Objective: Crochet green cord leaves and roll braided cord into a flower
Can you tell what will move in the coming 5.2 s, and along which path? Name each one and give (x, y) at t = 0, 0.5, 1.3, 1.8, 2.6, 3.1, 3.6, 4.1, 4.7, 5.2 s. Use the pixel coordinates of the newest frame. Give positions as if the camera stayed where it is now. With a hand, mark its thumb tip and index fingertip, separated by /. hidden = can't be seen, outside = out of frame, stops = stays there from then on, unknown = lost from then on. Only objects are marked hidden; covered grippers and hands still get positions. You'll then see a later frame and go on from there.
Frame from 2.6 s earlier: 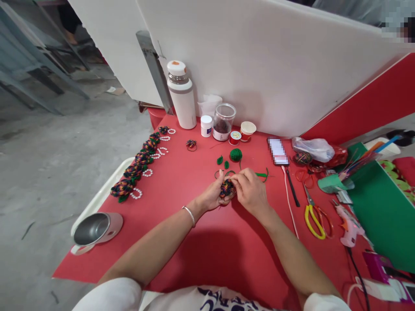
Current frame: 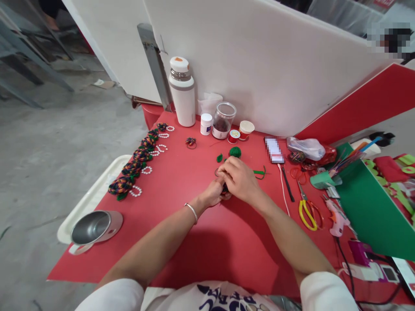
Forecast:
left hand: (232, 173)/(228, 184) (231, 171)/(235, 183) (224, 165)/(231, 180) stops
right hand: (221, 171)/(219, 175) (214, 157)/(212, 162) (237, 185)/(238, 188) (250, 174)/(248, 169) (237, 183)/(237, 184) (243, 181)/(242, 187) (234, 184)/(238, 180) (240, 181)/(241, 179) (232, 189)/(234, 187) (236, 189)/(238, 192)

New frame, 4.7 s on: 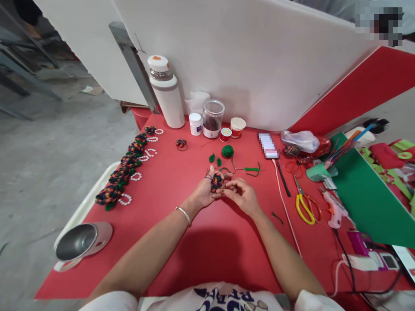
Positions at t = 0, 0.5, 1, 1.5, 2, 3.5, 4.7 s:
left hand: (216, 165)/(221, 178) (216, 164)/(222, 179) (210, 162)/(219, 176) (214, 164)/(220, 176) (227, 177)/(224, 185) (223, 170)/(227, 183) (222, 169)/(227, 182)
right hand: (224, 189)/(226, 187) (228, 189)/(231, 192) (231, 189)/(233, 192) (218, 182)/(215, 182) (207, 181)/(214, 182) (199, 110)/(198, 116) (207, 126)/(202, 125)

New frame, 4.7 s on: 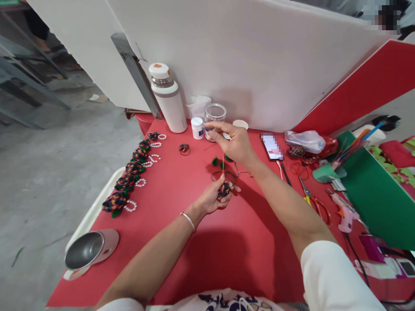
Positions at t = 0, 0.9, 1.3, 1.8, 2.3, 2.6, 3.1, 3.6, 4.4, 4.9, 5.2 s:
multicolored braided cord flower: (224, 190) (223, 189) (223, 190) (224, 189) (229, 184) (230, 185) (229, 185) (232, 179) stops
left hand: (225, 173)/(231, 187) (225, 174)/(236, 187) (225, 174)/(237, 188) (224, 174)/(237, 184) (227, 179)/(237, 181) (227, 179)/(237, 182) (226, 176)/(239, 183) (228, 179)/(226, 179) stops
right hand: (209, 132)/(205, 131) (242, 169)/(238, 176) (240, 171)/(237, 176) (239, 173)/(238, 177) (249, 169)/(246, 174) (248, 171)/(244, 175) (248, 173)/(241, 178) (252, 173)/(245, 176) (251, 174)/(244, 176) (250, 176)/(241, 177) (246, 179)/(238, 177)

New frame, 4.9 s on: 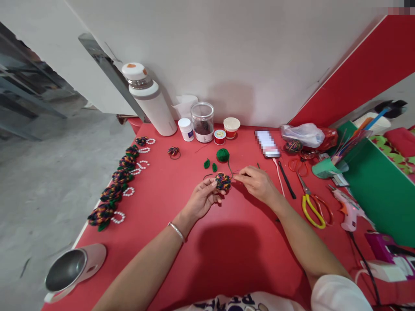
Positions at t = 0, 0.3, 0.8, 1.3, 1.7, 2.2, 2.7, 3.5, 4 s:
right hand: (241, 177)/(233, 179) (237, 181)/(228, 179) (220, 188)/(217, 185) (205, 219)/(206, 221) (211, 212)/(205, 213) (206, 218)/(200, 219) (171, 275)/(172, 269) (215, 211)/(218, 214) (222, 198)/(220, 199)

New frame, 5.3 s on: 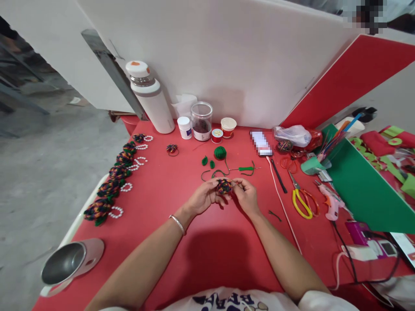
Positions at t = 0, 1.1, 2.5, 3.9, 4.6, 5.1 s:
multicolored braided cord flower: (224, 187) (218, 188) (223, 182) (219, 185) (217, 186) (215, 183)
left hand: (219, 183)/(230, 182) (215, 181)/(221, 185) (225, 190)/(225, 173) (221, 191)/(226, 178) (214, 181)/(225, 178) (213, 175)/(221, 173)
right hand: (233, 183)/(231, 185) (232, 188)/(231, 190) (227, 194)/(227, 196) (231, 189)/(232, 191) (237, 184)/(232, 180) (232, 190)/(227, 189)

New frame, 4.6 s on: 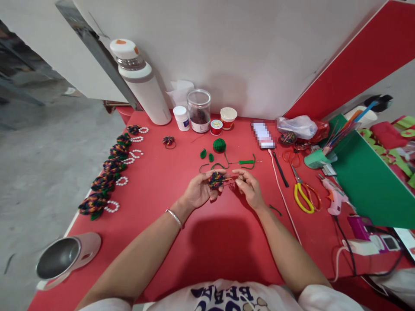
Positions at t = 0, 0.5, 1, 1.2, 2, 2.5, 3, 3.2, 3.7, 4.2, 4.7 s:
right hand: (237, 178)/(232, 174) (231, 184)/(226, 183) (231, 189)/(227, 190) (231, 189)/(227, 192) (230, 188)/(227, 189) (226, 189)/(223, 189) stops

